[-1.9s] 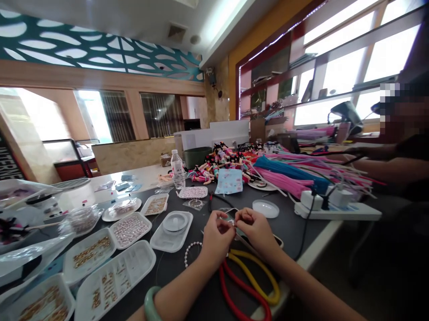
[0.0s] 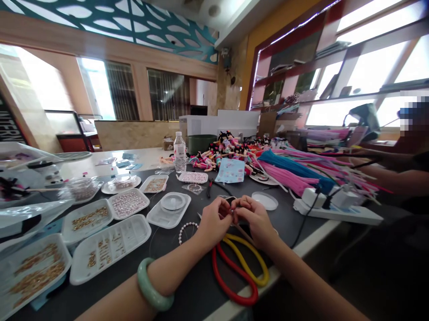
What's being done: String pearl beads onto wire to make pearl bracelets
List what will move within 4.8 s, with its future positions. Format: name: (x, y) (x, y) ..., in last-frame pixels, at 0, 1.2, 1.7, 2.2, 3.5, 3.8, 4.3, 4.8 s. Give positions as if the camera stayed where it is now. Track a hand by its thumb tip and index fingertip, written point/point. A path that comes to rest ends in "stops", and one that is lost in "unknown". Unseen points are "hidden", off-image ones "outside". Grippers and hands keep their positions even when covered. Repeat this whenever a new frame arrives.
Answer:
left hand: (231, 216)/(232, 212) (236, 217)/(235, 215) (237, 216)/(233, 214) (236, 214)/(234, 210) (236, 208)/(240, 207) (236, 211)/(237, 203) (237, 218)/(237, 200) (230, 218)/(235, 203)
right hand: (237, 213)/(240, 210) (241, 210)/(245, 211) (242, 210)/(252, 213) (239, 211)/(241, 212) (236, 208)/(251, 215) (237, 204)/(252, 213) (235, 200)/(252, 214) (235, 199)/(248, 214)

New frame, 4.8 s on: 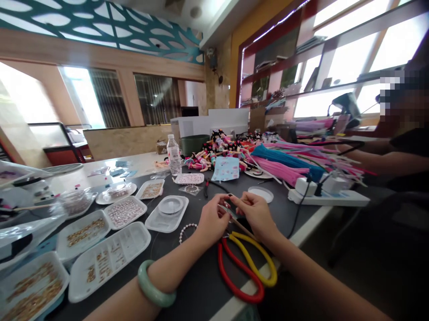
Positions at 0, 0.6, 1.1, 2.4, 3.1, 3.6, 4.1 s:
left hand: (227, 214)/(231, 199) (230, 214)/(232, 201) (229, 207)/(226, 198) (226, 215)/(230, 209) (219, 215)/(228, 211) (217, 214)/(226, 210) (227, 214)/(230, 207)
right hand: (231, 196)/(245, 209) (228, 202)/(226, 203) (228, 204)/(228, 206) (238, 195)/(238, 197) (231, 204)/(230, 203) (226, 212)/(222, 214) (230, 209)/(241, 216)

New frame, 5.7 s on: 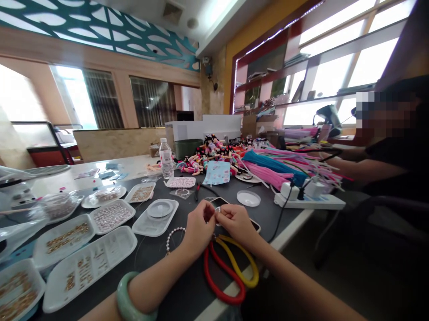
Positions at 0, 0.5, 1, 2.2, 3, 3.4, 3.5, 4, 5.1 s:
small pearl strand on thin wire: (217, 211) (215, 210) (214, 212) (217, 220) (218, 219) (219, 221) stops
round white plastic lid: (249, 198) (249, 198) (249, 198) (249, 198) (249, 198) (249, 198) (249, 198) (249, 198) (238, 194)
left hand: (215, 216)/(215, 215) (217, 218)/(215, 213) (216, 221)/(217, 214) (218, 220)/(219, 218) (219, 222)/(221, 221) (220, 224)/(222, 223) stops
right hand: (217, 213)/(231, 222) (214, 214)/(228, 222) (216, 217)/(229, 223) (246, 180)/(244, 185) unknown

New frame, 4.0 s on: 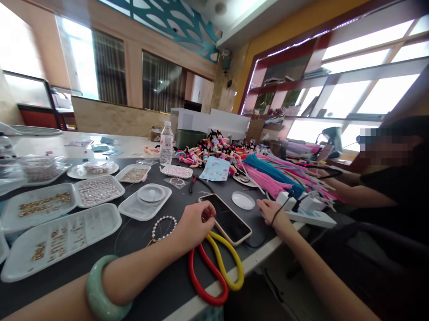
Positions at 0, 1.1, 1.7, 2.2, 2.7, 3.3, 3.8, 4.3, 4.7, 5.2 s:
round white plastic lid: (243, 201) (235, 193) (235, 191) (235, 192) (235, 191) (239, 189) (229, 190) stops
right hand: (256, 199)/(258, 206) (237, 199)/(235, 199) (235, 197)/(235, 199) (244, 205)/(239, 196) (242, 205)/(237, 194) (241, 206)/(236, 199) (240, 207)/(235, 196) (239, 205)/(235, 193) (239, 205)/(237, 190) (234, 204)/(236, 186)

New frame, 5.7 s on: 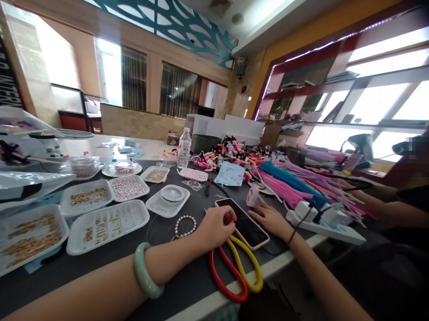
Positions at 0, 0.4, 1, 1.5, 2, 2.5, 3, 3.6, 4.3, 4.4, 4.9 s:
small pearl strand on thin wire: (233, 220) (231, 220) (232, 216) (234, 211) (235, 211) (233, 211) (232, 213) stops
round white plastic lid: (253, 196) (243, 199) stops
left hand: (232, 225)/(236, 224) (231, 223)/(235, 222) (232, 220)/(235, 216) (233, 220)/(237, 213) (233, 219)/(238, 209) (230, 215)/(234, 207) (230, 214)/(233, 214) (232, 214)/(232, 215) (228, 213)/(231, 214) (229, 213)/(232, 215) (228, 216)/(231, 217)
right hand: (249, 213)/(249, 208) (260, 211)/(261, 201) (274, 234)/(274, 235) (240, 209)/(234, 209) (243, 209)/(243, 212) (237, 209)/(241, 222) (238, 210)/(232, 215) (236, 211)/(229, 212) (235, 210)/(231, 206) (234, 211)/(231, 206) (234, 219)/(229, 219)

